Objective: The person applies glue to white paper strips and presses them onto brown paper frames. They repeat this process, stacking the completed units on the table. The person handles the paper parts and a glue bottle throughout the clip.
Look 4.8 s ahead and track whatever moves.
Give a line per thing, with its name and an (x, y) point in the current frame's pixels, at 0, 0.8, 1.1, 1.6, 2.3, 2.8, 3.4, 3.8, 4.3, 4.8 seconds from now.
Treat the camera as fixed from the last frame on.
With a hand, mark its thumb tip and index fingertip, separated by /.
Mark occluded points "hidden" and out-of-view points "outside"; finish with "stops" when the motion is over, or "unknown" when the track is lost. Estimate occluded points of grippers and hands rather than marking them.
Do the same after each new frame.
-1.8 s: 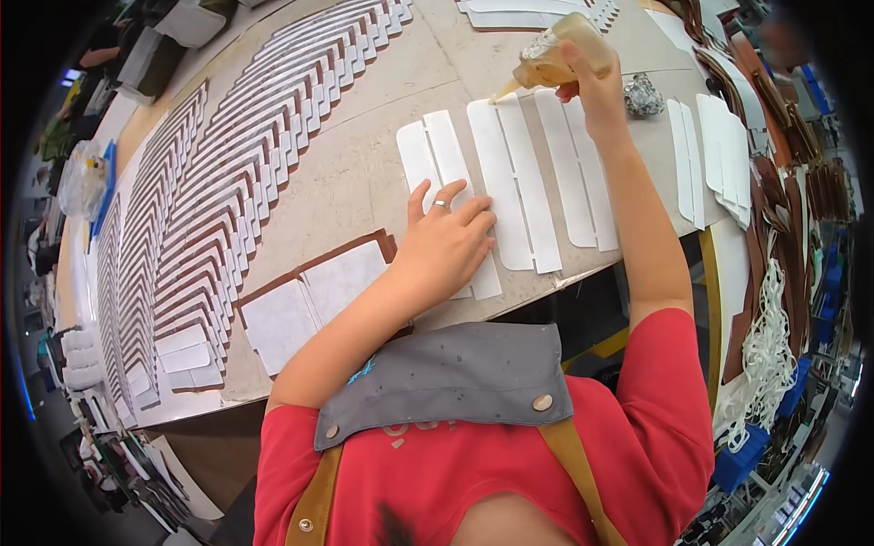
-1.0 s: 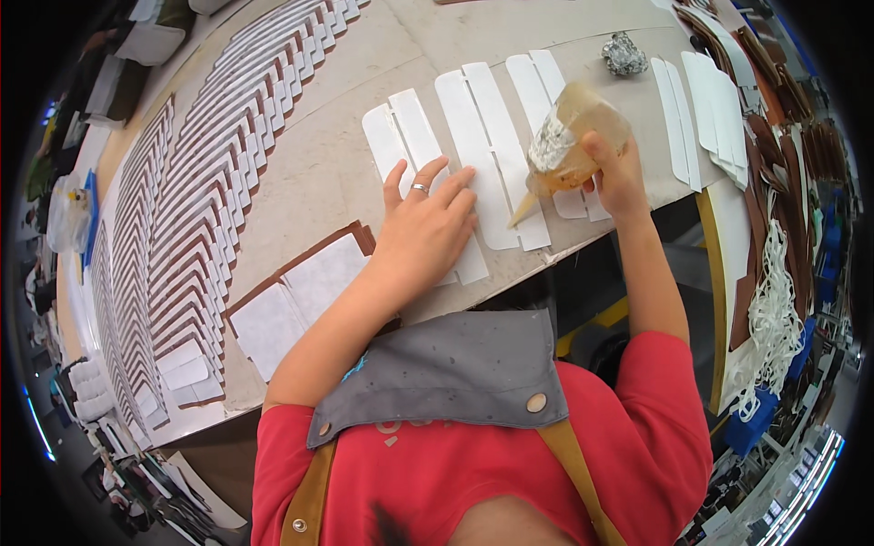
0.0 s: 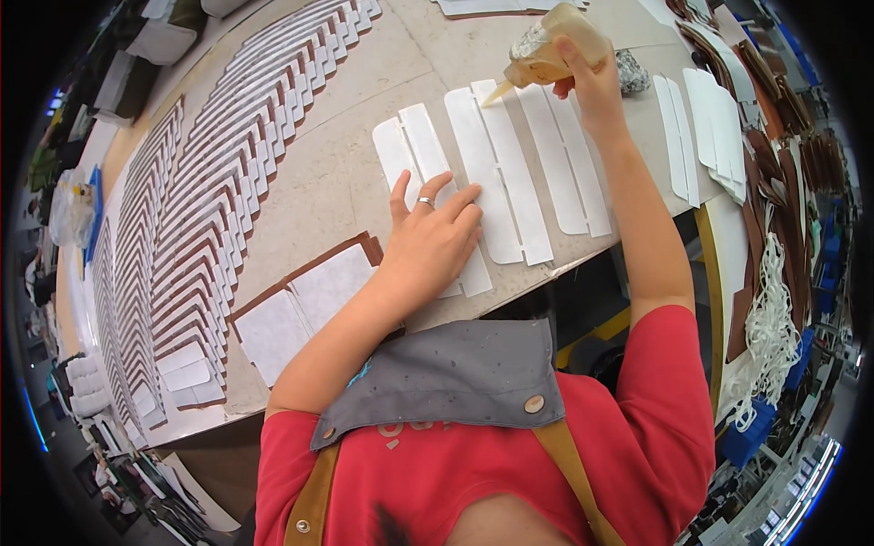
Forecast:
translucent glue squeeze bottle: (553, 49) (592, 203) (627, 191) (551, 44) (586, 83) (609, 163) (628, 59) (604, 40) (625, 91) (637, 159)
left hand: (470, 232)/(472, 218) (466, 228)/(469, 217) (467, 229)/(468, 218) (465, 228)/(470, 217) (467, 230)/(470, 217) (468, 231)/(469, 218) (484, 204)/(479, 194) (536, 202)/(536, 181) stops
right hand: (561, 40)/(566, 36) (578, 254)/(598, 148) (615, 229)/(640, 128) (539, 49)/(571, 29) (594, 76)/(600, 70) (621, 156)/(617, 135) (643, 57)/(631, 51) (610, 33)/(614, 34) (634, 81)/(632, 79) (660, 146)/(645, 132)

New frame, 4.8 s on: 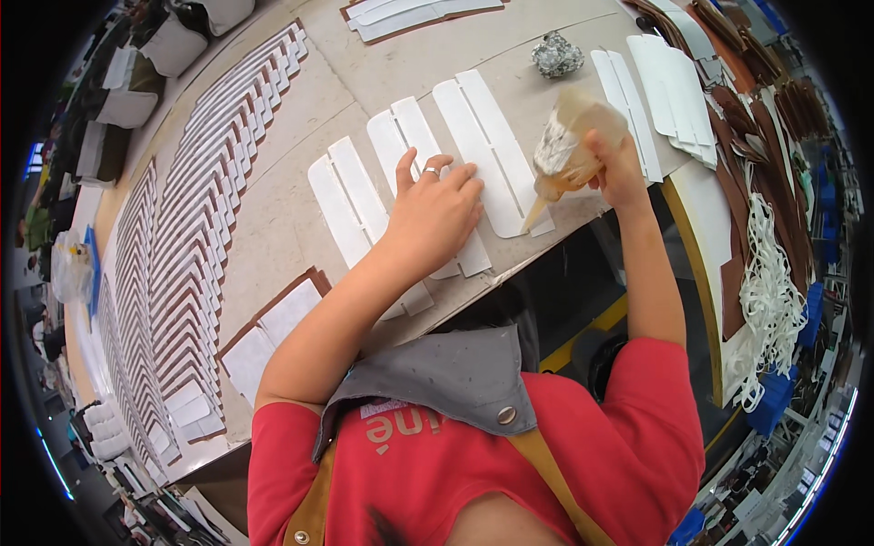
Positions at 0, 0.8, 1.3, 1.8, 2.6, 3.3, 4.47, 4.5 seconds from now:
translucent glue squeeze bottle: (574, 143) (534, 38) (582, 127) (627, 190) (536, 32) (587, 90) (586, 155) (586, 155)
right hand: (593, 124)/(581, 113) (534, 30)/(548, 28) (585, 128)/(588, 95) (609, 229)/(641, 144) (529, 35)/(560, 19) (590, 81)/(600, 70) (581, 107)/(601, 77) (576, 102)/(594, 71)

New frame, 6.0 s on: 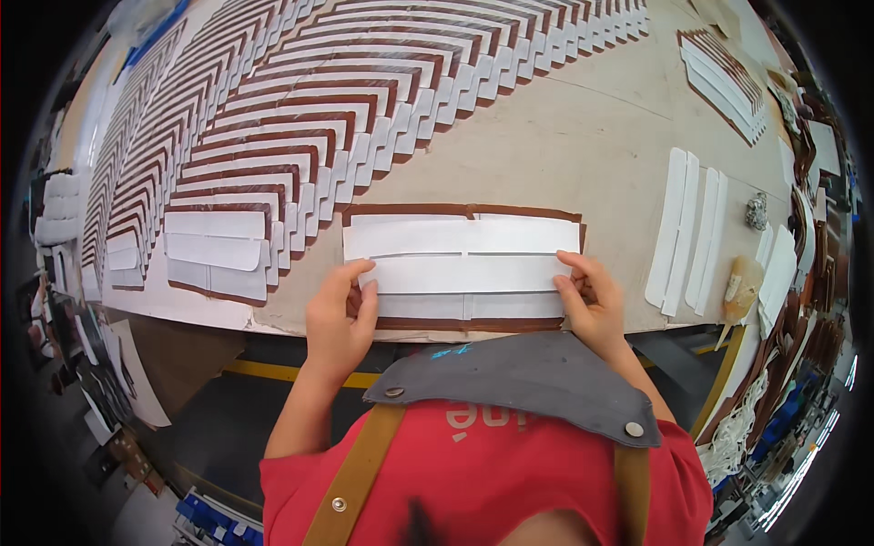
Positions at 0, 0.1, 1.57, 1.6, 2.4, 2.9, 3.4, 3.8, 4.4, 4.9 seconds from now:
left hand: (370, 289)/(365, 268) (372, 284)/(373, 261) (365, 277)/(366, 246) (365, 278)/(366, 248) (438, 267)/(448, 245) (433, 218)/(435, 202) (435, 218)/(439, 213) (361, 208)/(349, 181) (351, 227)/(342, 191) (348, 227)/(343, 183)
right hand: (556, 284)/(559, 254) (557, 282)/(554, 258) (569, 262)/(570, 234) (574, 257)/(575, 231) (486, 215)/(486, 210) (490, 220)/(483, 199) (494, 222)/(496, 214) (504, 213)/(506, 209) (478, 288)/(457, 247) (483, 285)/(471, 234)

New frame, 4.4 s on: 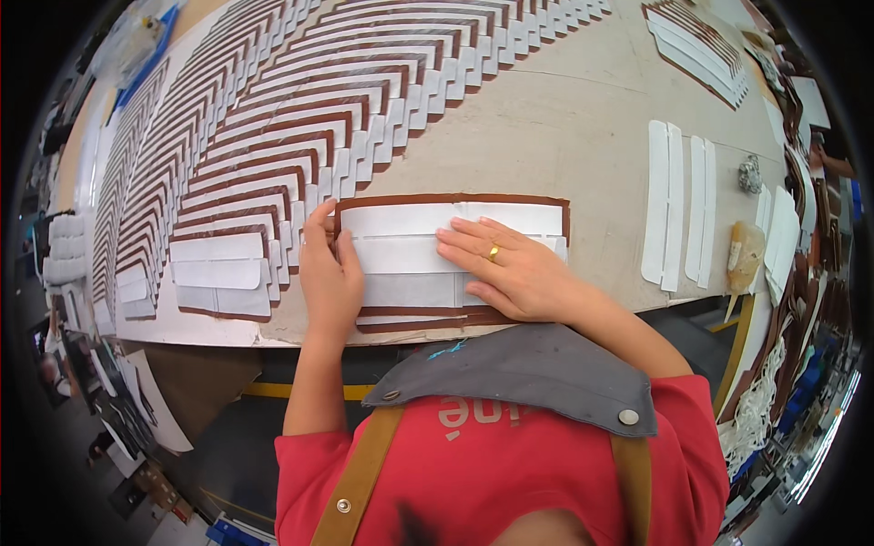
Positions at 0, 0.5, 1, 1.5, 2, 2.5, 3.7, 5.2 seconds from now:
white slotted paper strip: (456, 238) (457, 239) (453, 239) (490, 213) (484, 211) (486, 209) (679, 54) (689, 53)
brown-bordered white panel: (455, 254) (456, 256) (454, 255) (490, 230) (485, 231) (488, 228) (677, 65) (687, 62)
left hand: (344, 238)/(333, 205) (342, 238)/(332, 197) (330, 245)/(301, 207) (367, 214)/(355, 174) (485, 252)/(482, 194) (421, 228)/(391, 177) (634, 21)/outside (657, 209)/(660, 196)
right hand: (471, 284)/(446, 246) (476, 281)/(459, 232) (563, 225)/(568, 212) (606, 192)/(608, 197) (592, 205)/(592, 208) (594, 201)/(592, 200) (724, 72)/(723, 77) (752, 108)/(753, 97)

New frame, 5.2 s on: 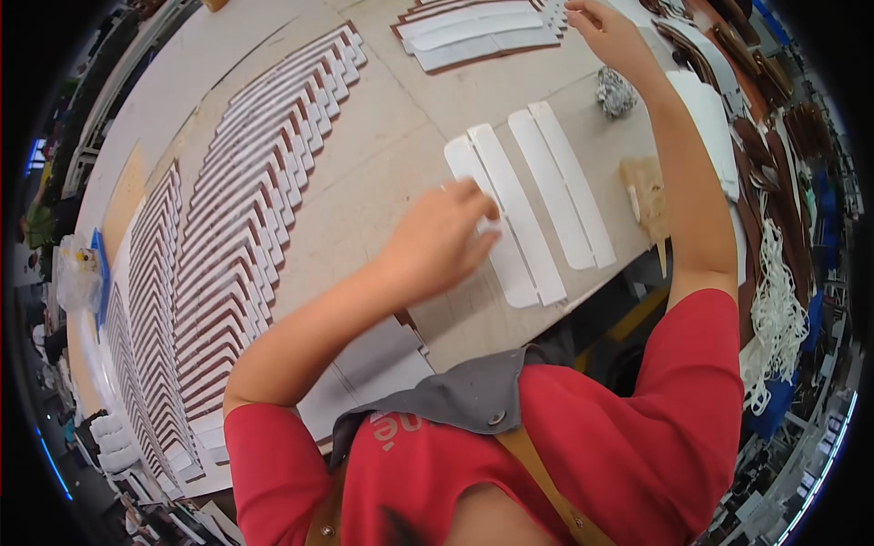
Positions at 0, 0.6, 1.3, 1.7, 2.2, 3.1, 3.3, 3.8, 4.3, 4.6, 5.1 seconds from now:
white slotted paper strip: (505, 214) (507, 209) (322, 292) (336, 358) (350, 362) stops
left hand: (491, 234)/(488, 217) (516, 289)/(519, 279) (264, 366)/(256, 345) (290, 408)/(283, 407) (311, 412)/(297, 394) (308, 412)/(297, 390) (308, 410)/(295, 388) (308, 409)/(296, 390) (350, 385)/(339, 367) (349, 387)/(340, 371) (323, 361)/(310, 338)
right hand: (570, 20)/(567, 6) (633, 136)/(625, 111) (440, 238)/(440, 204) (430, 338)/(423, 297) (433, 345)/(407, 329) (430, 349)/(397, 328) (430, 351)/(398, 320) (438, 308)/(418, 286) (353, 327)/(345, 322) (355, 327)/(350, 324) (349, 332)/(344, 328)

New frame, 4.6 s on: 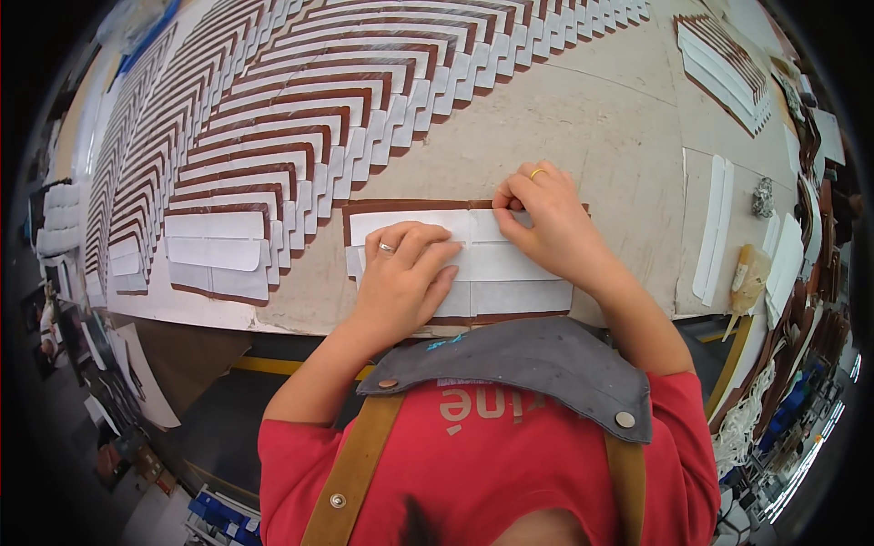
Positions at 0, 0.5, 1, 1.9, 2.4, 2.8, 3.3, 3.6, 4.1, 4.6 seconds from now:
white slotted paper strip: (467, 244) (467, 241) (489, 244) (509, 215) (509, 216) (510, 213) (546, 205) (655, 125) (699, 75) (698, 72)
brown-bordered white panel: (468, 262) (469, 262) (489, 263) (510, 235) (510, 234) (511, 233) (545, 224) (655, 141) (697, 86) (695, 82)
left hand: (447, 272)/(455, 249) (441, 225)/(449, 191) (452, 213)/(457, 196) (476, 252)/(486, 192) (455, 249)/(468, 198) (439, 206)/(453, 156) (441, 168)/(431, 115) (554, 68)/(552, 28) (655, 28)/(649, 2) (654, 29)/outside
right hand: (506, 212)/(507, 205) (497, 213)/(498, 205) (531, 218)/(533, 215) (510, 243)/(495, 199) (611, 243)/(620, 208) (609, 214)/(609, 203) (645, 224)/(649, 219) (733, 160)/(727, 151) (736, 94)/(742, 97) (735, 95)/(739, 91)

